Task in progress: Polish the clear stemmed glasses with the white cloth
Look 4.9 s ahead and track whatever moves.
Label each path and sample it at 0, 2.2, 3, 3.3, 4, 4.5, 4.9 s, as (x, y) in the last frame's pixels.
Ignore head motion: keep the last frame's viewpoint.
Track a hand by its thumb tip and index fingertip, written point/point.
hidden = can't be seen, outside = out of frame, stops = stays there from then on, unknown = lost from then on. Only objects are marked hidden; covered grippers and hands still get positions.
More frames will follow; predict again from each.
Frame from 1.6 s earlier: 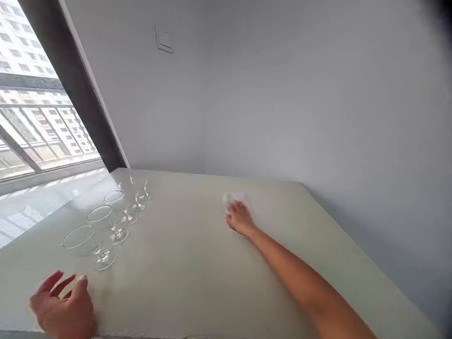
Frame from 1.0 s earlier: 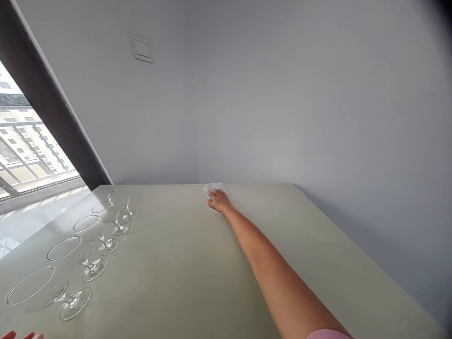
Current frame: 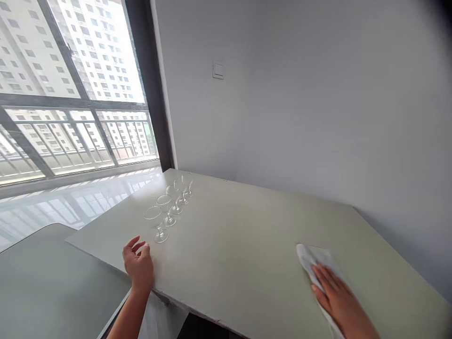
white cloth: (319, 271) (288, 242) (258, 255) (267, 256) (269, 260) (273, 254) (267, 264)
clear stemmed glass: (184, 186) (243, 213) (249, 226) (258, 229) (257, 231) (260, 232) (253, 241)
left hand: (147, 244)/(138, 238) (246, 220)/(241, 209) (254, 233)/(258, 220) (259, 233)/(264, 224) (256, 232)/(255, 229) (256, 232)/(260, 230) (255, 245)/(248, 248)
right hand: (313, 291)/(311, 268) (299, 228)/(288, 222) (259, 237)/(254, 232) (272, 233)/(266, 233) (271, 237)/(267, 237) (273, 234)/(269, 236) (266, 251)/(262, 247)

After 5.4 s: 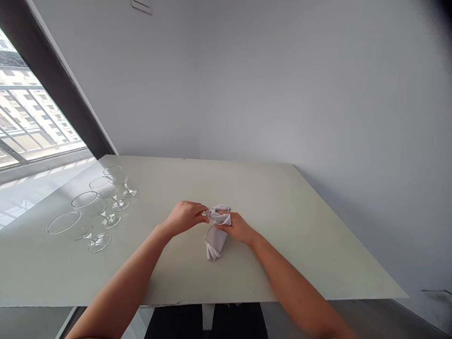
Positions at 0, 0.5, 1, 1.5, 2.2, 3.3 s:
white cloth: (218, 234) (234, 199) (238, 220) (228, 226) (214, 234) (216, 231)
clear stemmed glass: (213, 215) (212, 198) (227, 211) (225, 201) (208, 206) (195, 197)
left hand: (209, 218)/(202, 219) (203, 208)/(202, 209) (220, 219)/(222, 211) (219, 215)/(218, 198) (215, 207)/(207, 196) (193, 192)/(193, 188)
right hand: (218, 226)/(211, 221) (228, 213)/(225, 199) (242, 194)/(232, 201) unknown

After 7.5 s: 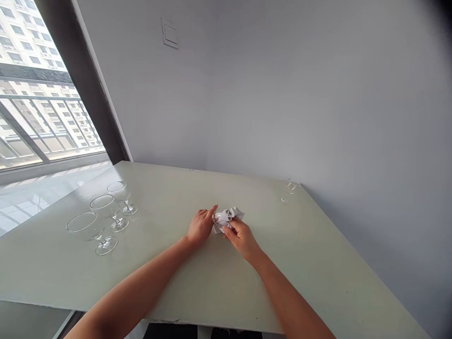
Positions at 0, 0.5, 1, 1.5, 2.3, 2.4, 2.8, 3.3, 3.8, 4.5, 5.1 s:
white cloth: (227, 219) (228, 226) (229, 230) (231, 233) (241, 227) (252, 216) (231, 219) (242, 214) (240, 214) (230, 226) (223, 225)
clear stemmed glass: (221, 218) (223, 220) (225, 222) (225, 224) (213, 231) (214, 218) (223, 222) (240, 216) (244, 208) (222, 218) (212, 213)
left hand: (212, 219)/(218, 207) (214, 219)/(224, 212) (224, 226)/(224, 218) (220, 223)/(222, 226) (215, 235)/(214, 239) (212, 227)/(210, 229) (220, 236)/(213, 237) (237, 228)/(232, 209) (237, 223)/(236, 203) (229, 213)/(222, 208) (218, 208)/(221, 214)
right hand: (225, 228)/(220, 227) (231, 229)/(224, 224) (235, 224)/(232, 228) (232, 232)/(229, 234) (245, 232)/(240, 234) (252, 224)/(247, 220) (225, 233)/(220, 225) (254, 211)/(247, 209) (242, 219)/(235, 215) (230, 229)/(229, 229) (227, 235)/(221, 229)

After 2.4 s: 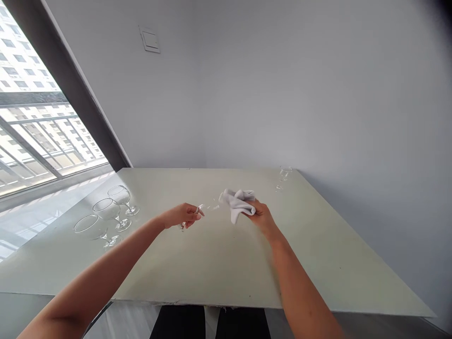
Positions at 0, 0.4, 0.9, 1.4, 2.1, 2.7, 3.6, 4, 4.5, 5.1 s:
white cloth: (238, 203) (219, 209) (232, 203) (229, 203) (222, 216) (213, 215) (220, 225) (221, 224) (236, 227) (235, 227)
clear stemmed glass: (205, 209) (213, 213) (229, 206) (232, 197) (211, 208) (198, 204) (181, 195) (191, 201) (261, 180) (266, 177)
left hand: (202, 217)/(202, 220) (213, 226)/(207, 227) (227, 217)/(223, 200) (227, 212)/(225, 194) (219, 204)/(214, 200) (208, 200)/(212, 205) (201, 199)/(189, 188) (213, 211)/(200, 194) (233, 249)/(239, 223) (221, 239)/(237, 222)
right hand: (238, 211)/(234, 208) (214, 221)/(210, 215) (242, 199)/(236, 199) (230, 207)/(225, 205) (222, 218)/(222, 219) (216, 223)/(211, 219) (218, 219)/(219, 226) (219, 210)/(220, 204) (257, 185)/(256, 189) (264, 184)/(265, 185)

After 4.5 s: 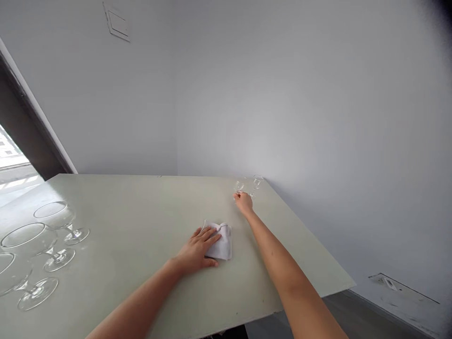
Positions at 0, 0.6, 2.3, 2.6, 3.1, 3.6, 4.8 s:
white cloth: (218, 240) (217, 241) (223, 230) (226, 225) (186, 239) (196, 244) (202, 235)
clear stemmed glass: (63, 221) (63, 221) (79, 214) (160, 207) (182, 222) (196, 227) (197, 226)
left hand: (216, 266)/(221, 235) (202, 256)/(219, 235) (102, 212)/(84, 212) (167, 211)/(162, 208) (181, 225)/(179, 213) (185, 234)/(192, 222) (191, 237)/(192, 222)
right hand: (235, 195)/(234, 198) (240, 193)/(240, 194) (231, 213)/(227, 216) (229, 211)/(229, 214) (191, 229)/(186, 216) (200, 246)/(189, 230) (200, 237)/(198, 237)

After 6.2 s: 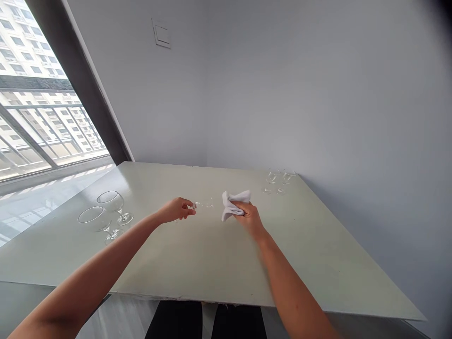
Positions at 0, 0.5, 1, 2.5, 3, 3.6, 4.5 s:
white cloth: (234, 203) (226, 215) (227, 205) (215, 216) (214, 217) (207, 238) (215, 237)
clear stemmed glass: (203, 204) (222, 221) (226, 199) (203, 206) (208, 207) (204, 207) (262, 182)
left hand: (196, 212)/(194, 214) (213, 225)/(216, 209) (218, 207)/(219, 192) (207, 202)/(209, 206) (209, 203)/(198, 194) (214, 212)/(201, 195) (222, 219)/(223, 215)
right hand: (230, 213)/(224, 206) (230, 207)/(227, 212) (231, 207)/(227, 203) (212, 228)/(209, 226) (226, 207)/(213, 209) (211, 211)/(208, 209) (255, 185)/(257, 189)

